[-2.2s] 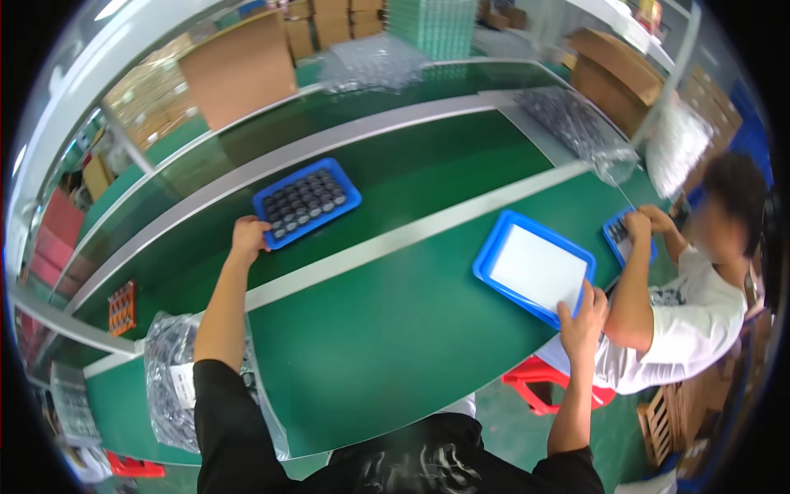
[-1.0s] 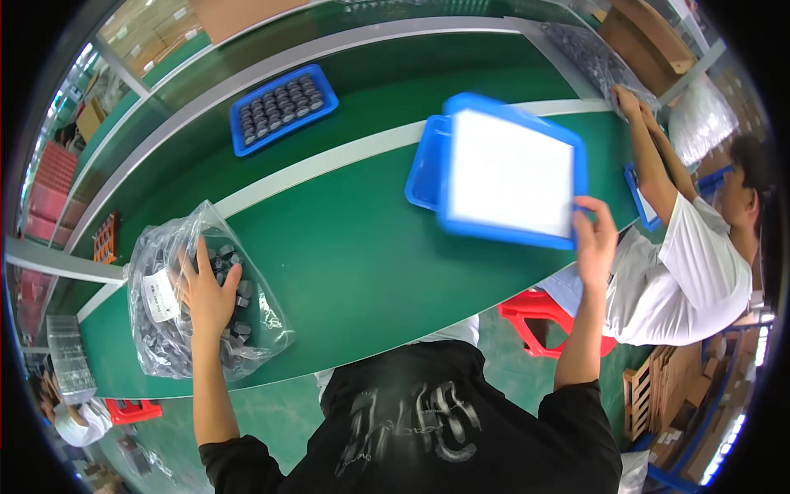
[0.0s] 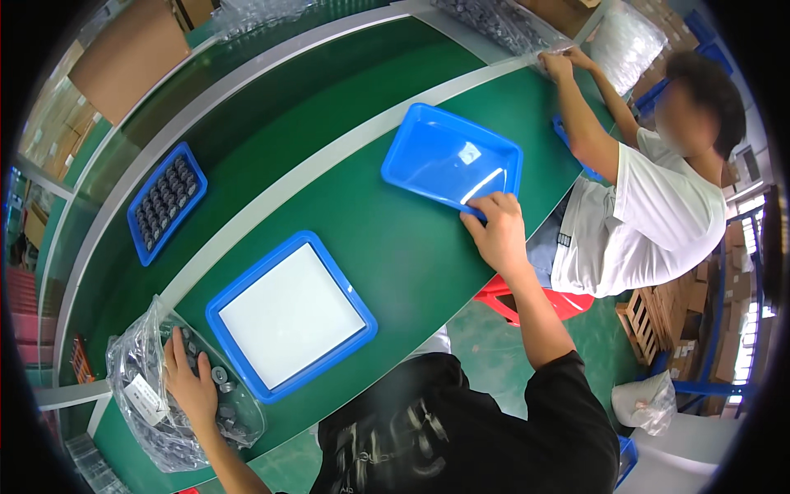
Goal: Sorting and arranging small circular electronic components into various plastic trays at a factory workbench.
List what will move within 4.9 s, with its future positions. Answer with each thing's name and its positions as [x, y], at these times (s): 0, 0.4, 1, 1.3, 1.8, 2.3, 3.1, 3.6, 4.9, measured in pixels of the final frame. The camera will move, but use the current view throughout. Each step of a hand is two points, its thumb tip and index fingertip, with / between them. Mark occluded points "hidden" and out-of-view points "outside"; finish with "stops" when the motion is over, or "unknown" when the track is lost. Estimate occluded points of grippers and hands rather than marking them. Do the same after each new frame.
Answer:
blue tray with white liner: [291, 316] [296, 311] [372, 270] [359, 281] [352, 288] stops
round gray component: hidden hidden hidden hidden [331, 257] [344, 260] [309, 262] stops
left hand: [198, 356]/[180, 335] [208, 353]/[197, 348] [208, 354]/[196, 345] [204, 346]/[195, 332] [328, 307]/[337, 287] [294, 288]/[295, 267] [297, 286]/[295, 266] [294, 294]/[295, 281] [293, 283]/[290, 271]
right hand: [468, 216]/[472, 205] [348, 352]/[327, 324] [429, 283]/[413, 274] [416, 293]/[400, 286] [379, 282]/[348, 251] [357, 266]/[337, 259] [329, 264]/[318, 261] stops

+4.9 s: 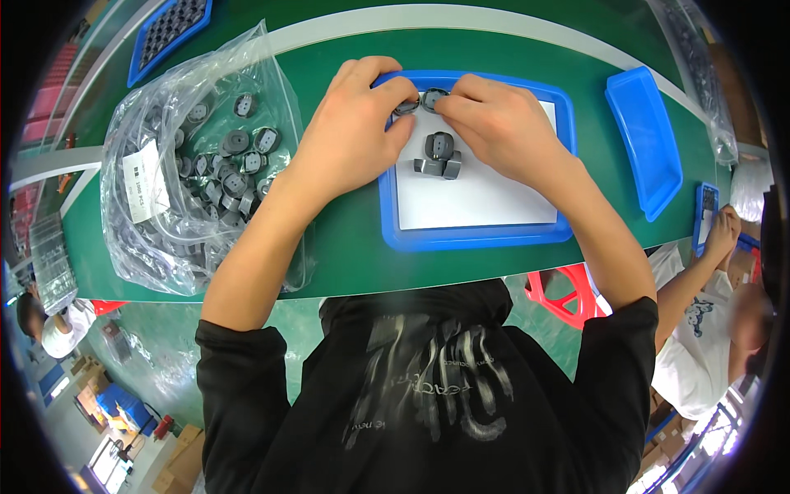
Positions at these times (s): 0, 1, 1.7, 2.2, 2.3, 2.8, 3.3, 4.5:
round gray component: [428, 167] hidden [461, 132] [467, 110] stops
round gray component: [439, 146] [451, 161] [498, 132] [491, 115] stops
round gray component: [453, 165] [453, 165] [453, 165] [453, 165] [453, 165] [513, 177] [525, 119] [516, 117]
left hand: [403, 115]/[409, 100] [424, 199]/[439, 179] [453, 160]/[455, 151] [451, 123]/[455, 120] [449, 122]/[455, 120] [258, 152]/[260, 127] [261, 142]/[255, 116] [262, 177]/[250, 157]
right hand: [452, 117]/[447, 109] [457, 161]/[450, 148] [506, 148]/[501, 131] [499, 131]/[491, 118] [499, 130]/[493, 116] [514, 209]/[515, 187] [538, 135]/[534, 127] [281, 159]/[257, 152]

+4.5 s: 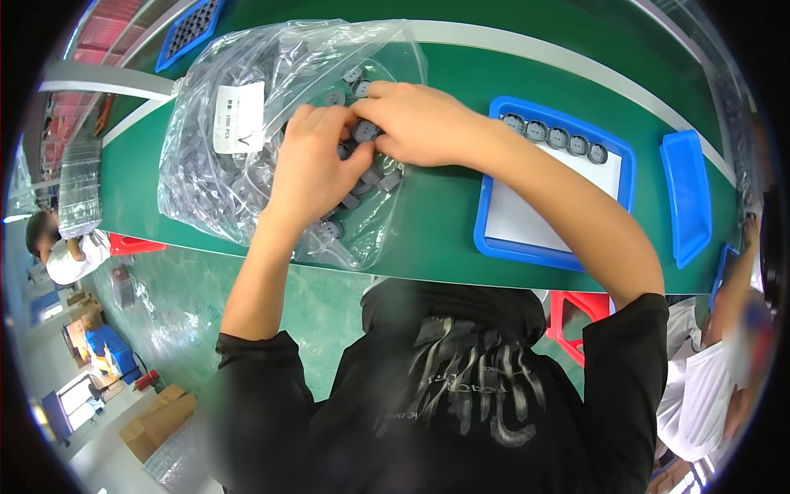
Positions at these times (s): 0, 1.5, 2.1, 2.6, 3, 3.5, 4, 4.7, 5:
round gray component: [365, 131] [599, 183] [603, 158] stops
round gray component: hidden [387, 129] [478, 148] [502, 144] stops
round gray component: hidden hidden hidden hidden hidden [330, 91] [421, 165] [526, 151] [524, 151]
round gray component: hidden hidden hidden hidden [343, 76] [544, 124] [558, 194] [539, 153] [540, 154]
left hand: [362, 148]/[355, 125] [374, 145]/[386, 115] [449, 161]/[460, 149] [483, 153]/[488, 138] [321, 111]/[309, 100] [333, 107]/[324, 87] [407, 172]/[411, 162] [510, 164]/[513, 160] [336, 128]/[337, 110]
right hand: [383, 137]/[359, 124] [604, 199]/[608, 194] [610, 173]/[610, 165] [589, 154]/[591, 134] [369, 100]/[350, 84] [549, 142]/[551, 121] [563, 212]/[562, 200] [547, 171]/[546, 161] [523, 180]/[516, 157]

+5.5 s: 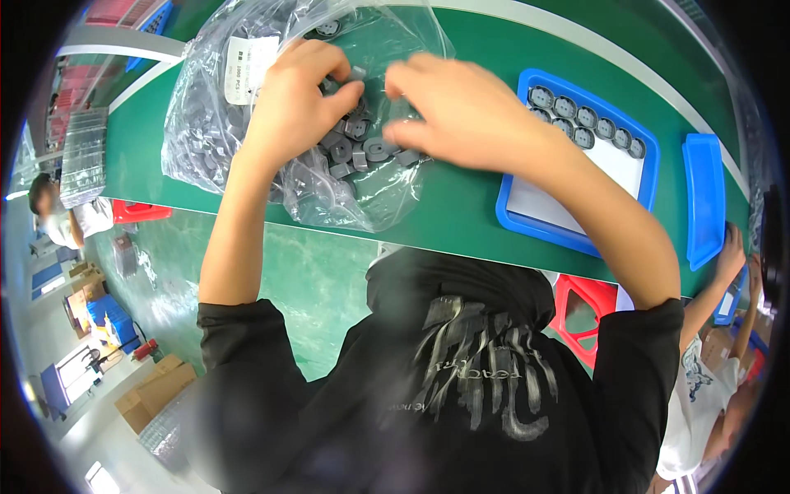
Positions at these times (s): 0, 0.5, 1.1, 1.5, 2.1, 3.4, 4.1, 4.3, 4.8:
round gray component: hidden [407, 70] [402, 79] [594, 176] [602, 149] stops
round gray component: hidden [449, 97] [635, 204] [616, 192] [612, 156] stops
round gray component: hidden hidden [484, 96] [484, 96] [484, 96] [628, 189] [626, 164] stops
round gray component: hidden hidden hidden hidden hidden [494, 153] [470, 140] [544, 167] [531, 176]
left hand: [353, 82]/[339, 76] [404, 87]/[396, 71] [387, 91]/[394, 79] [567, 187]/[573, 179] [586, 155]/[585, 151] [477, 152]/[497, 141] [462, 162]/[474, 130] [528, 183]/[548, 164] [400, 117]/[411, 87]
right hand: [405, 124]/[402, 96] [458, 99]/[437, 86] [644, 203]/[645, 198] [615, 212]/[620, 199] [613, 170]/[618, 160] [629, 203]/[631, 191] [633, 180]/[633, 164] [633, 183]/[636, 162] [541, 187]/[552, 165]

